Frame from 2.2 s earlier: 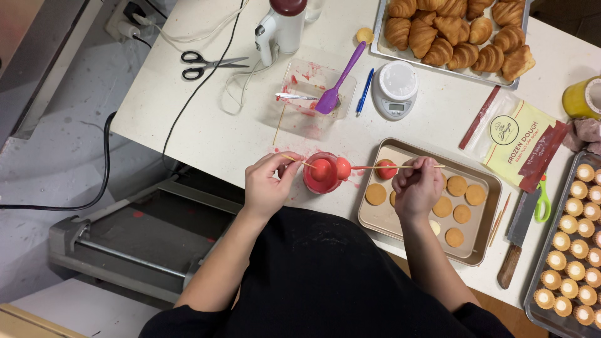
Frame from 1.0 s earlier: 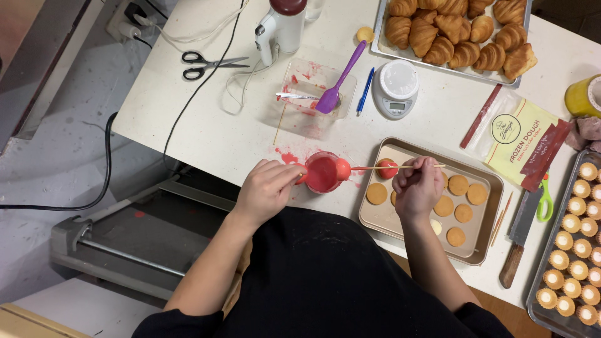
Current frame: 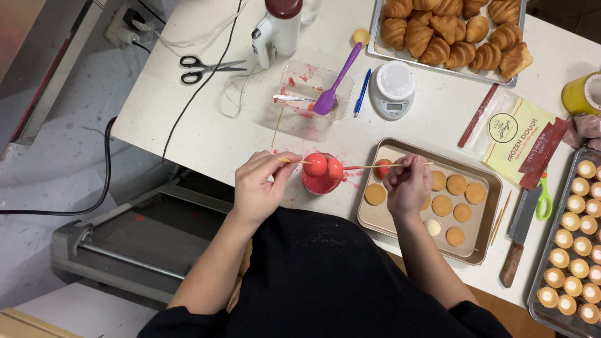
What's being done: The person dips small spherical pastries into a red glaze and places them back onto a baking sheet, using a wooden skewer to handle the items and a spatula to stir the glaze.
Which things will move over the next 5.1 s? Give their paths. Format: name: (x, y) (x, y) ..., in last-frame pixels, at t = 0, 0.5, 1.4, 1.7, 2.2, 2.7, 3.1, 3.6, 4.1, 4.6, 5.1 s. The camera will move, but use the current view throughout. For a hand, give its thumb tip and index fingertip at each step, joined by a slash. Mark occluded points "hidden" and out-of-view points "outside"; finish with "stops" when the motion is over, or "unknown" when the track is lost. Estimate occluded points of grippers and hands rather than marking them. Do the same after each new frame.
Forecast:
red glazed pastry on a wooden skewer: (315, 164) (304, 168) (300, 175) (289, 174) (300, 162) (305, 167) (306, 163) (310, 165) (311, 170) (307, 174) (294, 175)
red glazed pastry on a wooden skewer: (334, 169) (337, 170) (339, 169) (337, 169) (319, 177) (318, 179) (326, 167) (338, 166) stops
left hand: (292, 161)/(295, 156) (286, 163)/(291, 157) (294, 168)/(305, 164) (285, 169)/(295, 163) (270, 159)/(274, 158) (274, 164)/(280, 162) (274, 160)/(279, 159) (281, 158)/(287, 158) (299, 168)/(305, 168) (299, 173)/(306, 171) (287, 170)/(293, 168)
right hand: (420, 157)/(408, 166) (422, 158)/(410, 168) (425, 158)/(413, 167) (423, 157)/(410, 167) (350, 160)/(347, 166) (347, 162)/(344, 167) (402, 149)/(389, 158) (423, 150)/(410, 161) stops

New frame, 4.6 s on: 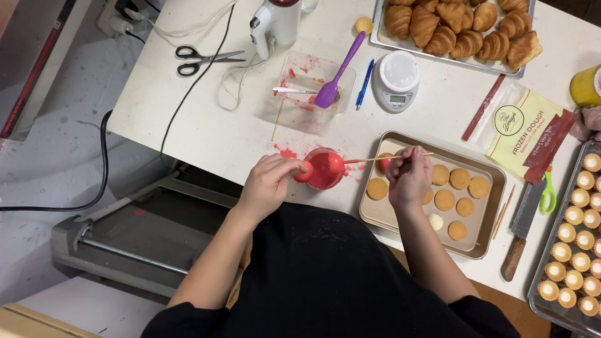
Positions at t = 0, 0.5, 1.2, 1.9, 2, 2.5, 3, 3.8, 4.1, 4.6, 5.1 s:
red glazed pastry on a wooden skewer: (302, 171) (289, 172) (294, 169) (293, 168) (294, 168) (294, 170) (297, 171) stops
red glazed pastry on a wooden skewer: (335, 163) (334, 162) (324, 169) (319, 169) (319, 169) (319, 170) (318, 175) (326, 165) stops
left hand: (294, 170)/(302, 168) (282, 166)/(288, 165) (267, 164)/(273, 162) (268, 164)/(274, 162) (267, 165)/(275, 162) (267, 166)/(275, 164) (270, 167)/(276, 165) (272, 165)/(278, 164) stops
right hand: (420, 147)/(408, 158) (420, 146)/(406, 157) (386, 146)/(377, 159) (345, 147)/(344, 154) (342, 151)/(343, 156) (339, 158)/(340, 163) (328, 165)/(329, 166) (359, 148)/(358, 157) (363, 146)/(360, 156) (356, 151)/(355, 158) (383, 144)/(375, 157)

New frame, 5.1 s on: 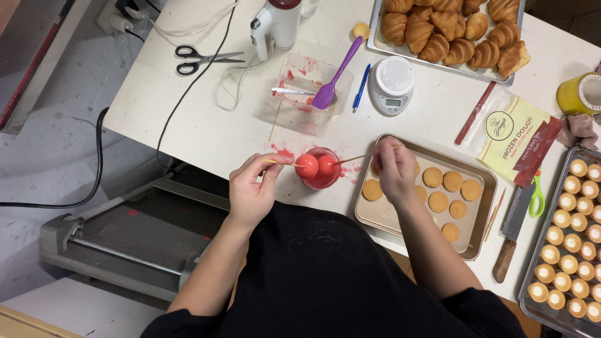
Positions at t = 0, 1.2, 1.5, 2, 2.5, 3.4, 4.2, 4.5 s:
red glazed pastry on a wooden skewer: (306, 166) (315, 168) (314, 167) (318, 172) (321, 164) (317, 167) (302, 174) (311, 168)
red glazed pastry on a wooden skewer: (327, 165) (337, 164) (337, 164) (339, 164) (345, 162) (345, 162) stops
left hand: (280, 161)/(285, 159) (294, 162)/(302, 160) (308, 161)/(314, 158) (311, 166)/(317, 163) (305, 156)/(312, 152) (311, 168)/(320, 167) (294, 172)/(309, 166) (303, 162)/(307, 160)
right hand: (385, 142)/(376, 155) (428, 147)/(412, 157) (428, 150)/(412, 159) (432, 151)/(416, 160) (438, 150)/(423, 160) (434, 150)/(419, 160) (432, 149)/(418, 158) (429, 148)/(415, 158)

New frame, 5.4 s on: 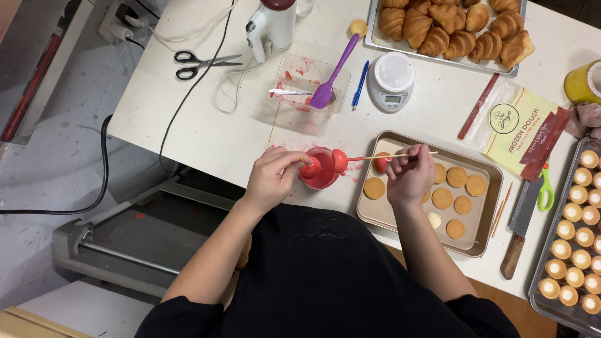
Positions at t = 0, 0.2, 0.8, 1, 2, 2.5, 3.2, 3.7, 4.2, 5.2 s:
red glazed pastry on a wooden skewer: (310, 167) (305, 167) (296, 162) (290, 160) (300, 165) (296, 159) (299, 167) (299, 171) (276, 168) (287, 161)
red glazed pastry on a wooden skewer: (340, 161) (340, 161) (337, 162) (337, 163) (333, 165) (328, 165) (332, 164) (332, 165) (322, 169) (318, 168)
left hand: (301, 162)/(307, 160) (299, 160)/(304, 157) (290, 156)/(298, 154) (286, 154)/(292, 150) (299, 158)/(302, 151) (292, 159)/(300, 150) (293, 156)/(297, 150) (298, 163)/(303, 160) (274, 160)/(281, 154) (263, 155)/(268, 150)
right hand: (427, 146)/(414, 155) (427, 146)/(414, 155) (424, 146)/(411, 155) (423, 146)/(410, 156) (418, 147)/(405, 157) (409, 146)/(397, 156) (414, 148)/(402, 157) (411, 148)/(399, 157) (394, 147)/(384, 157) (373, 145)/(364, 156)

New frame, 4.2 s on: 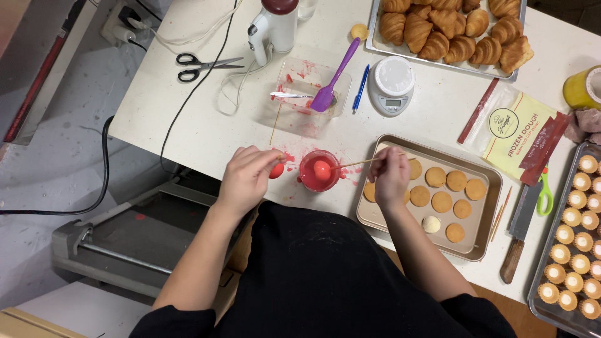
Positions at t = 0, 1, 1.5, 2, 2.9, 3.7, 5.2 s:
red glazed pastry on a wooden skewer: (276, 169) (287, 162) (290, 160) (291, 137) (307, 152) (366, 171) (380, 198)
red glazed pastry on a wooden skewer: (322, 170) (320, 168) (335, 169) (321, 183) (315, 189) stops
left hand: (274, 160)/(281, 154) (263, 155)/(268, 151) (263, 149)/(268, 146) (268, 126)/(274, 124) (290, 135)/(296, 132) (346, 147)/(355, 125) (290, 163)/(292, 155)
right hand: (395, 148)/(384, 158) (373, 146)/(365, 157) (423, 166)/(406, 174) (402, 195)/(385, 200) (313, 183)/(316, 173) (406, 172)/(400, 175) (398, 207)/(395, 207)

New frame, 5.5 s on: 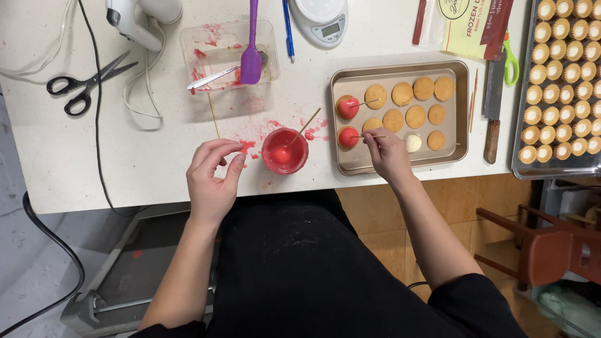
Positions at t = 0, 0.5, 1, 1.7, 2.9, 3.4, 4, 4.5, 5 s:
red glazed pastry on a wooden skewer: (282, 155) (282, 155) (293, 147) (295, 143) (286, 148) (289, 152) (293, 150) (286, 155) (288, 155)
left hand: (243, 156)/(240, 146) (234, 160)/(231, 151) (222, 169)/(221, 160) (216, 164)/(213, 155) (213, 155)/(198, 141) (213, 156)/(198, 140) (212, 156)/(200, 140) stops
right hand: (368, 134)/(364, 135) (373, 159)/(374, 153) (306, 149)/(305, 144) (333, 141)/(332, 147) (316, 161)/(311, 150) (310, 157)/(311, 150) stops

